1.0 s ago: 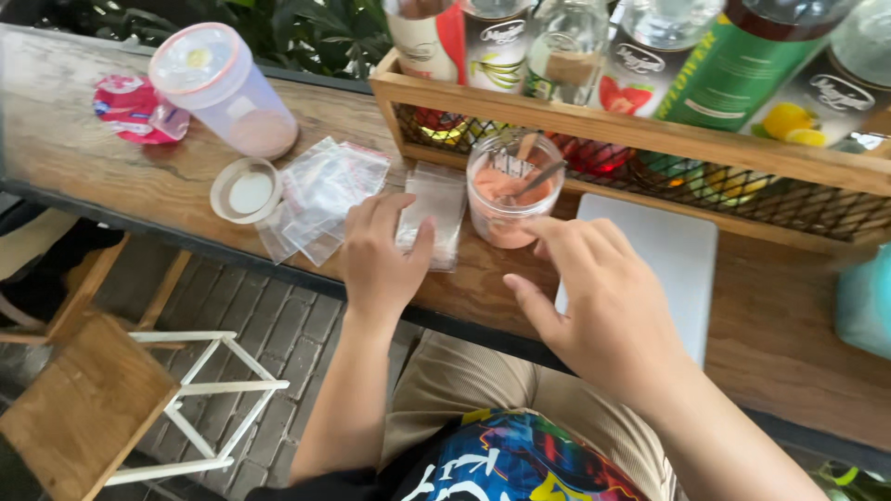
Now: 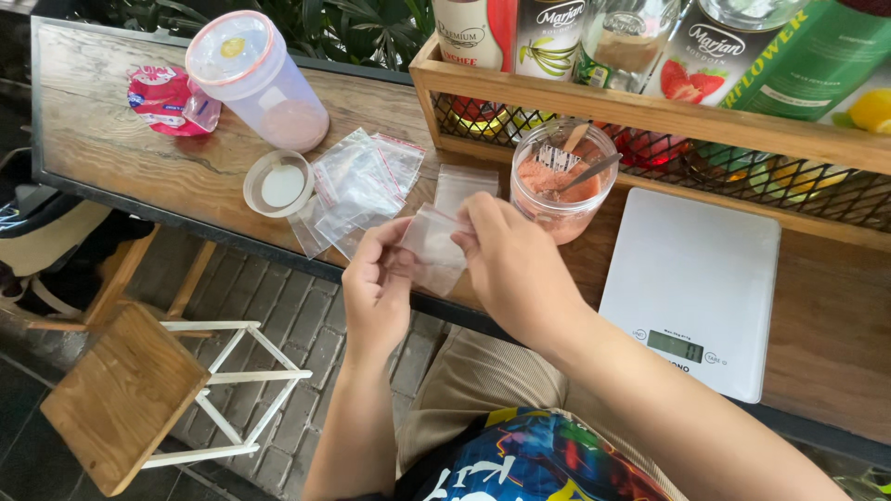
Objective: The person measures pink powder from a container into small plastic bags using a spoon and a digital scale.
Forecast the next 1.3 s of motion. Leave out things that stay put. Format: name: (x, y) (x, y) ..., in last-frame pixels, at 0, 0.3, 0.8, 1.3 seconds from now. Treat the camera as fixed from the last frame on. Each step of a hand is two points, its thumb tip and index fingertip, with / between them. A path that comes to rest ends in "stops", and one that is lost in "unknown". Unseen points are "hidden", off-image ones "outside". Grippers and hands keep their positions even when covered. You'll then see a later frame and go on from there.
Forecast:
small clear zip bag: (436, 249) (507, 268) (651, 266) (677, 275)
left hand: (405, 246)/(413, 222) (521, 265)/(523, 227) (642, 247)/(642, 231) (661, 254)/(666, 246)
right hand: (454, 234)/(466, 221) (542, 252)/(517, 233) (692, 264)/(695, 259) (717, 286)/(727, 283)

